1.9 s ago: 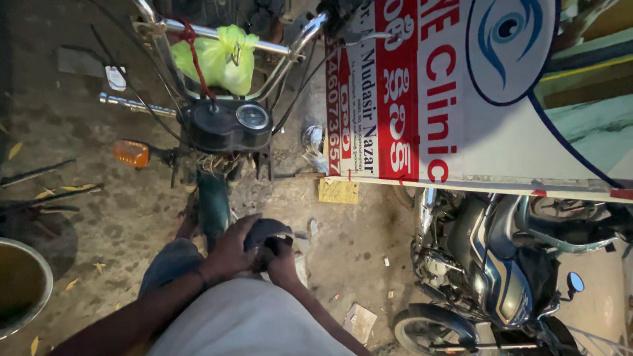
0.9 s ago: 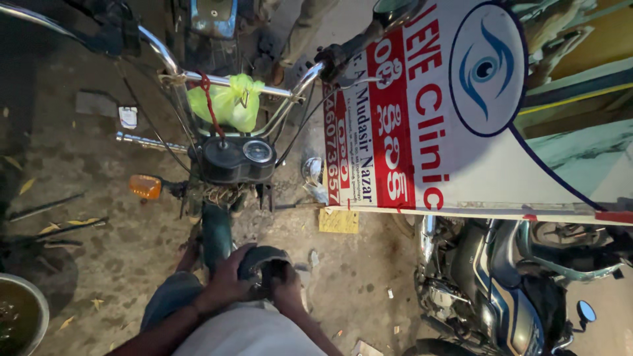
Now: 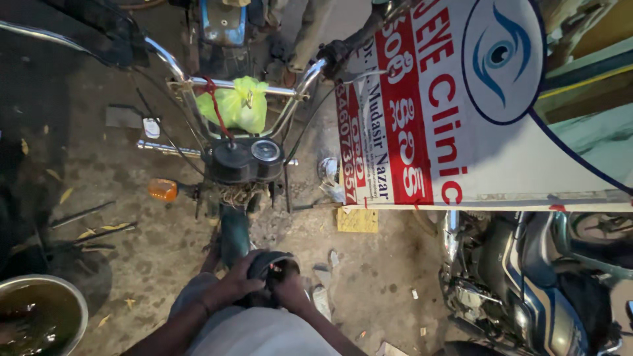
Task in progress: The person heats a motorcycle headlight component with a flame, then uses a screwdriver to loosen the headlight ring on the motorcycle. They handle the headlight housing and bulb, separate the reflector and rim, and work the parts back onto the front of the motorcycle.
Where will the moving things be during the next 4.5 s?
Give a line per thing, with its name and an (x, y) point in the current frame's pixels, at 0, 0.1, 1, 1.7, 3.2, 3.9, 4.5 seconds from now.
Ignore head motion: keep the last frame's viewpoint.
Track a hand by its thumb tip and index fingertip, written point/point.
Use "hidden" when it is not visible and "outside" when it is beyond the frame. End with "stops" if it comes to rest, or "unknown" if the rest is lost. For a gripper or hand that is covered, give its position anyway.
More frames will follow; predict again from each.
black headlight housing: (270, 275) (271, 276) (277, 269) (270, 273) (224, 288) (208, 293) (214, 282)
left hand: (264, 284)/(266, 248) (263, 285)/(265, 249) (262, 277)/(266, 248) (262, 275)/(262, 251) (254, 252)/(252, 245) (240, 265)/(246, 264) (243, 245)/(248, 246)
right hand: (269, 273)/(273, 263) (268, 274)/(272, 261) (282, 275)/(289, 258) (279, 278)/(281, 258) (248, 243)/(247, 246) (260, 221)/(260, 224) (253, 192)/(251, 185)

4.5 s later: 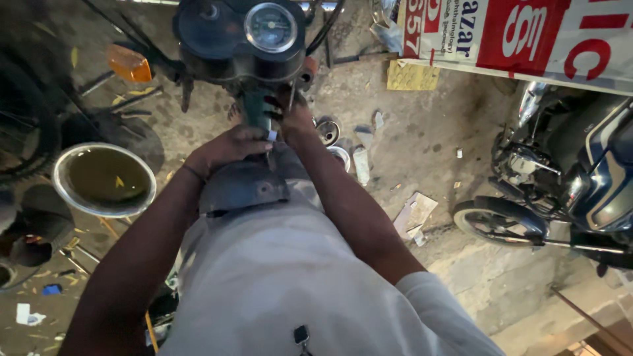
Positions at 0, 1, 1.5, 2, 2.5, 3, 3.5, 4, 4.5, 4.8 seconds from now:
black headlight housing: (245, 188) (256, 166) (265, 163) (267, 167) (271, 162) (277, 139) (278, 134) (285, 134) stops
left hand: (271, 146)/(279, 143) (282, 122)/(286, 121) (280, 118)/(276, 112) (279, 120)/(276, 115) (285, 128)/(284, 113) (290, 102)/(287, 79) (292, 96)/(284, 62) (303, 96)/(301, 66) (298, 86)/(279, 49) (298, 92)/(279, 54)
right hand: (276, 77)/(271, 63) (282, 94)/(276, 85) (287, 92)/(281, 87) (287, 98)/(283, 96) (296, 97)/(293, 86) (298, 87)/(290, 79) (298, 80)/(293, 78) (304, 83)/(294, 73) (296, 81)/(289, 75) (297, 83)/(290, 77)

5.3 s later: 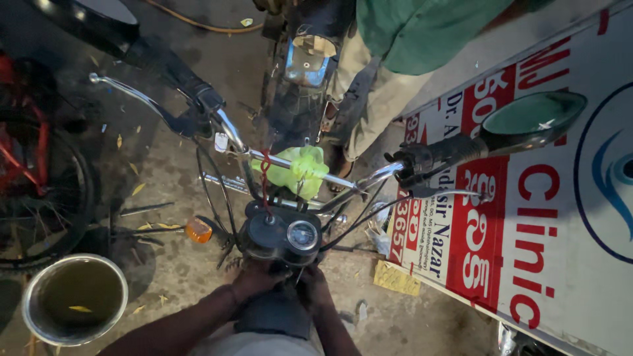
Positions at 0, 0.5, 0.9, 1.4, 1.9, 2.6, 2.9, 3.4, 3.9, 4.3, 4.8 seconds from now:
black headlight housing: (274, 312) (276, 319) (280, 320) (281, 325) (283, 324) (282, 335) (279, 340) (282, 337) (283, 334) (277, 329) (276, 321)
left hand: (294, 274)/(289, 250) (297, 280)/(291, 249) (301, 284)/(297, 258) (297, 287)/(298, 266) (298, 283)/(292, 271) (292, 290)/(281, 278) (287, 290)/(277, 284) (280, 290)/(277, 285) (280, 293)/(275, 292) (286, 289)/(284, 275) (251, 291)/(260, 293)
right hand: (296, 269)/(293, 258) (292, 278)/(289, 270) (294, 272)/(293, 268) (297, 269)/(291, 263) (296, 271)/(293, 263) (300, 274)/(294, 269) (299, 275)/(293, 272) (305, 267)/(297, 262) (297, 264)/(290, 263) (296, 268)/(294, 266) (310, 298)/(292, 296)

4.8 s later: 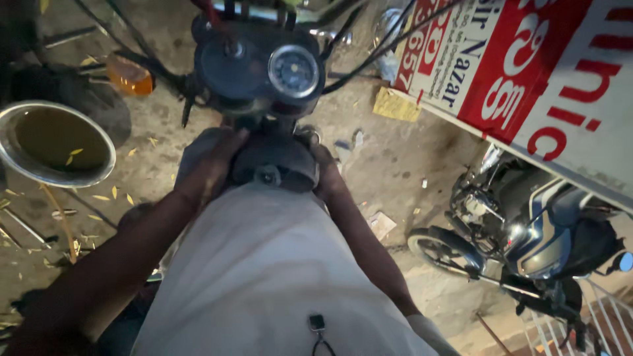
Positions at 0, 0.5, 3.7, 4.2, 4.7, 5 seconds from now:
black headlight housing: (275, 164) (257, 163) (274, 181) (273, 182) (279, 175) (279, 168)
headlight bulb with metal holder: hidden (251, 176) (262, 178) (264, 179) (271, 180) (271, 177)
left hand: (240, 137)/(252, 136) (217, 150)/(243, 141) (246, 179)/(253, 157) (246, 180)/(252, 156) (256, 178)/(259, 157) (260, 169)/(259, 154)

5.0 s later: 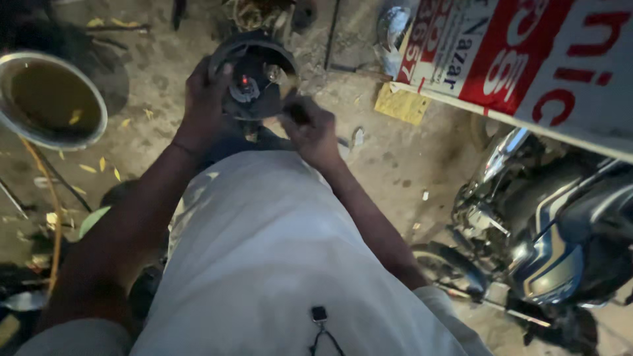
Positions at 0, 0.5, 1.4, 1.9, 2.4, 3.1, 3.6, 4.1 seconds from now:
black headlight housing: (253, 76) (252, 74) (234, 46) (229, 43) (230, 31) (227, 31) (230, 48) (231, 55)
headlight bulb with metal holder: (244, 86) (244, 89) (224, 87) (210, 78) (208, 76) (211, 72) (229, 98) (248, 121)
left hand: (230, 67)/(233, 58) (242, 78)/(230, 53) (219, 48)/(209, 18) (207, 44)/(207, 24) (206, 44)/(206, 35) (200, 50)/(207, 24) (214, 57)/(223, 48) (224, 79)/(243, 100)
right hand: (286, 118)/(291, 106) (252, 97)/(255, 78) (246, 89)/(248, 91) (248, 71)/(266, 61) (247, 46)/(245, 37) (244, 27)/(247, 32) (245, 72)/(246, 74) (262, 92)/(268, 86)

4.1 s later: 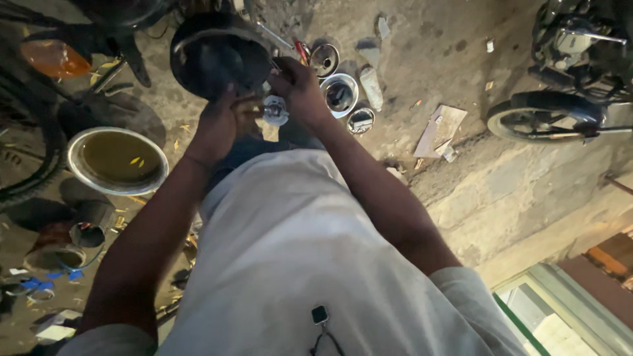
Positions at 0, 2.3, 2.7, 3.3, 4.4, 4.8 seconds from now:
headlight bulb with metal holder: (273, 110) hidden hidden (229, 93) hidden hidden
chrome headlight reflector with lens: (323, 59) hidden (314, 89) (323, 106) (286, 90) (298, 99)
right hand: (269, 75)/(271, 62) (302, 81)/(303, 83) (331, 84)/(326, 83) (346, 110)/(334, 101) (278, 120)/(290, 114) (288, 142)/(285, 106)

